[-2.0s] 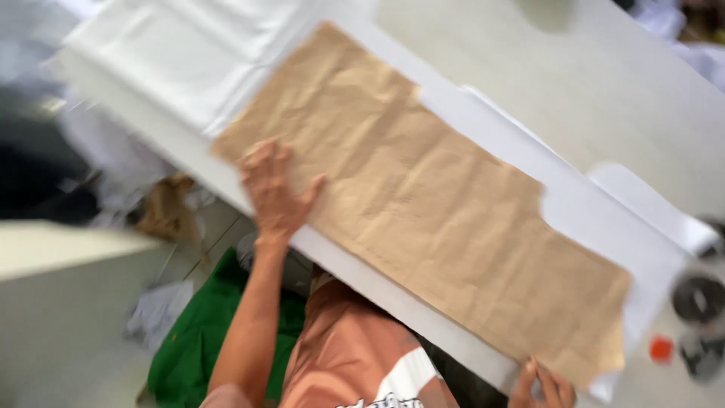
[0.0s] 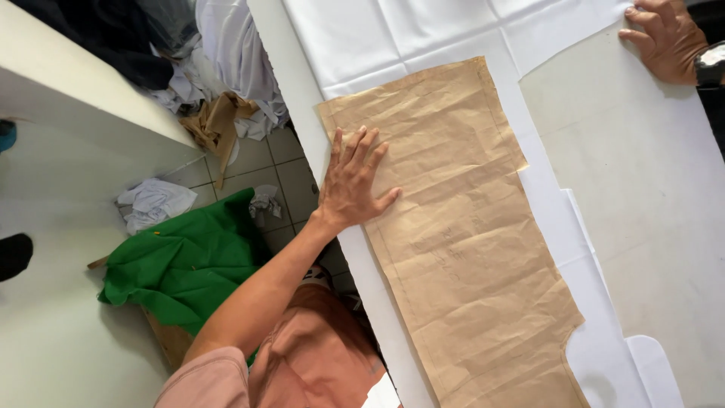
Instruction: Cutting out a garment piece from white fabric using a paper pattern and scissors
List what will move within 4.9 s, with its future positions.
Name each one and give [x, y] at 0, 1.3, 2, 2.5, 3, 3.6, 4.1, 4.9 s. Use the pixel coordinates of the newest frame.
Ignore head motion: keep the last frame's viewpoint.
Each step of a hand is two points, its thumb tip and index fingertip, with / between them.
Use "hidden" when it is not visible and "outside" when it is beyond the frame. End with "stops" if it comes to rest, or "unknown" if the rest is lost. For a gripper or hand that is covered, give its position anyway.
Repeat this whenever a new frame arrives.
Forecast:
black ball bearing weight: outside outside outside outside outside outside outside [563, 381]
left hand: [399, 191]/[388, 146] [397, 187]/[389, 136] [503, 357]/[511, 360] outside outside outside outside outside

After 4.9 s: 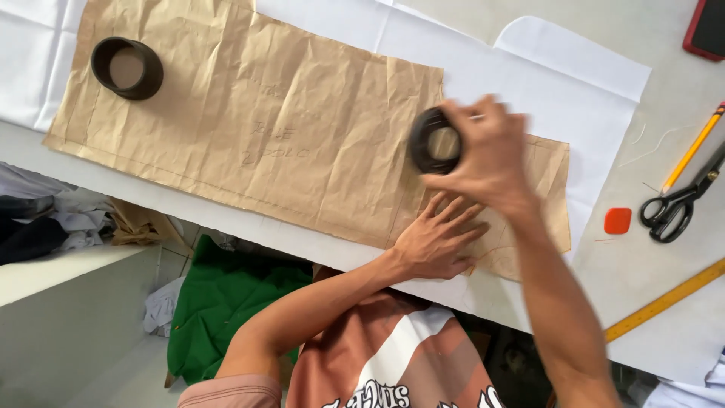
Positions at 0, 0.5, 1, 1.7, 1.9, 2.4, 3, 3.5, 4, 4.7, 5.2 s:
black ball bearing weight: [438, 142] [377, 158] stops
yellow ruler: [674, 297] [674, 297] [674, 297] [674, 297] [674, 297] [674, 297] [674, 297] [674, 297] [686, 296] [586, 275] [471, 202]
left hand: [475, 259]/[485, 228] [478, 254]/[480, 230] [477, 257]/[493, 224] [485, 263]/[504, 231] [494, 268]/[510, 236] [491, 263]/[500, 242] [470, 373]/[486, 365] [469, 382]/[480, 376] [535, 389]/[532, 388] [525, 283]/[538, 253] [441, 215]/[442, 188]
right hand: [421, 179]/[445, 108] [379, 199]/[373, 123] [541, 259]/[545, 251] [499, 287]/[501, 280] [537, 306]/[538, 300] [463, 330]/[457, 331] [413, 328]/[400, 326] [547, 351]/[547, 347] [617, 319]/[617, 337] [486, 331]/[485, 334] [544, 299]/[545, 301]

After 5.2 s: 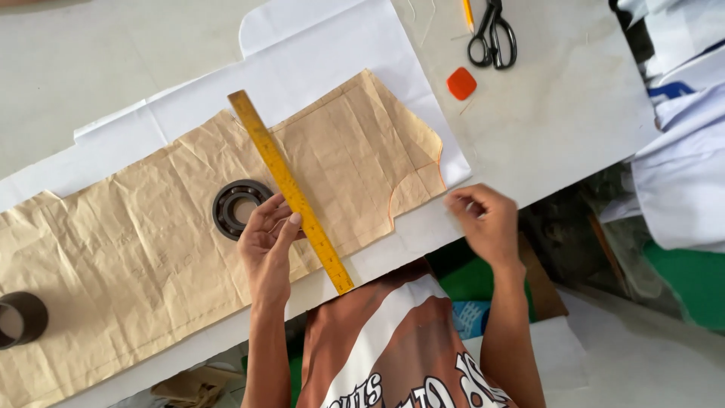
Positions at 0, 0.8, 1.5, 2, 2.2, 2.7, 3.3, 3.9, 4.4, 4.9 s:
yellow ruler: [290, 193] [493, 127] [536, 124] [522, 107] stops
black tailor's scissors: [493, 23] [522, 34] [571, 95] [580, 196] [515, 244] [464, 261] [468, 248] [468, 240] stops
left hand: [296, 216]/[283, 194] [482, 169]/[477, 150] [525, 159]/[522, 140] [454, 140]/[455, 128] [429, 176]/[432, 156] [435, 177]/[435, 155] [440, 184]/[437, 149] stops
right hand: [448, 197]/[451, 197] [518, 79]/[535, 38] [571, 132]/[578, 105] [573, 255]/[575, 217] [518, 302]/[513, 261] [461, 321]/[469, 283] [465, 304]/[472, 268] [465, 296]/[473, 260] stops

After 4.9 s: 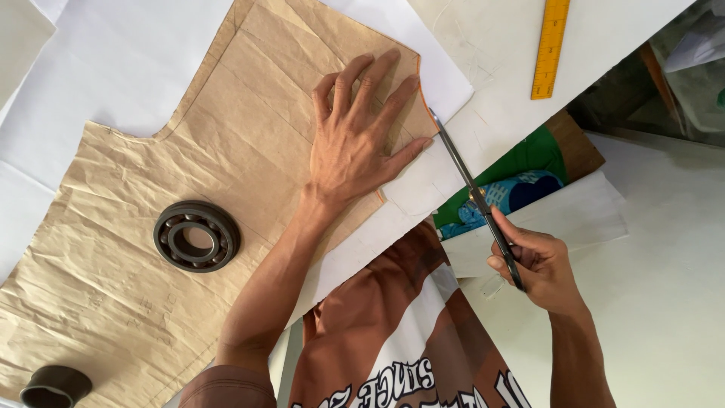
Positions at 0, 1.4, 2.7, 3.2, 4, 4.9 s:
black tailor's scissors: [480, 202] [460, 191] [444, 188] [439, 185] [434, 187] [423, 174]
left hand: [434, 135]/[413, 81] [436, 136]/[417, 82] [408, 110]/[415, 81] [403, 101]/[421, 60] [402, 97]/[422, 58] [406, 95]/[424, 57]
right hand: [489, 262]/[493, 208] [461, 252]/[471, 198] [440, 248]/[453, 199] [435, 248]/[450, 197] [419, 248]/[440, 201] [401, 233]/[428, 190]

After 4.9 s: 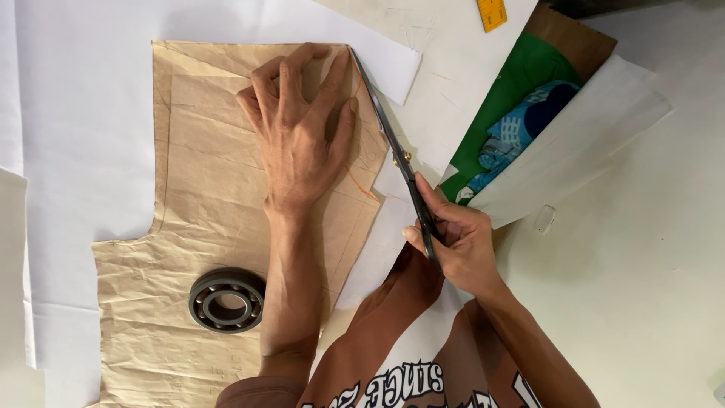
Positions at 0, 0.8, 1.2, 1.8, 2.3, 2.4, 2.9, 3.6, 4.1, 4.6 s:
black tailor's scissors: [403, 162] [395, 156] [455, 196] outside outside outside outside outside outside outside
left hand: [347, 98]/[346, 53] [351, 94]/[348, 49] [344, 103]/[340, 56] [319, 105]/[316, 76] [353, 87]/[324, 76] [357, 85]/[327, 77] [357, 87]/[330, 80] [361, 89]/[328, 81] stops
right hand: [405, 230]/[416, 175] [394, 228]/[408, 174] [479, 260]/[474, 203] outside outside outside outside outside outside outside

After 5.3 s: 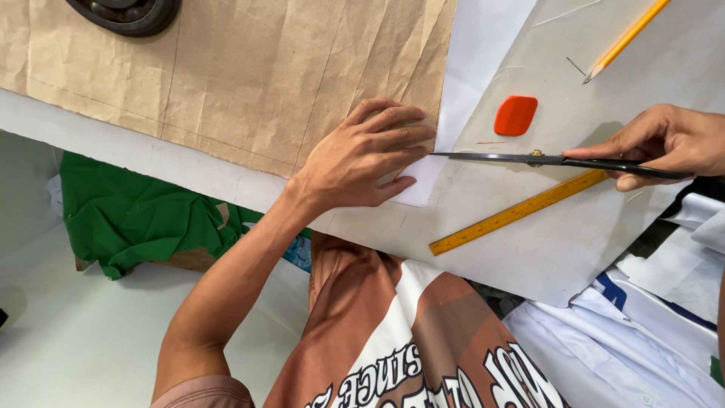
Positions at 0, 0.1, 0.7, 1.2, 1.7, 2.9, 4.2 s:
black tailor's scissors: [548, 160] [550, 159] [559, 201] [534, 253] [479, 257] [433, 231] [439, 221]
small white fabric scrap: [421, 181] [421, 181] [426, 182] [395, 242] hidden hidden hidden
left hand: [416, 173]/[428, 151] [415, 174]/[426, 152] [425, 178]/[429, 150] [389, 227]/[396, 228] [410, 126]/[415, 66] [433, 134]/[444, 30] [434, 135]/[443, 28]
right hand: [620, 192]/[572, 157] [621, 189]/[572, 156] [607, 255]/[579, 203] [543, 317]/[547, 262] [467, 316]/[487, 267] [413, 280]/[439, 244] [418, 272]/[444, 235]

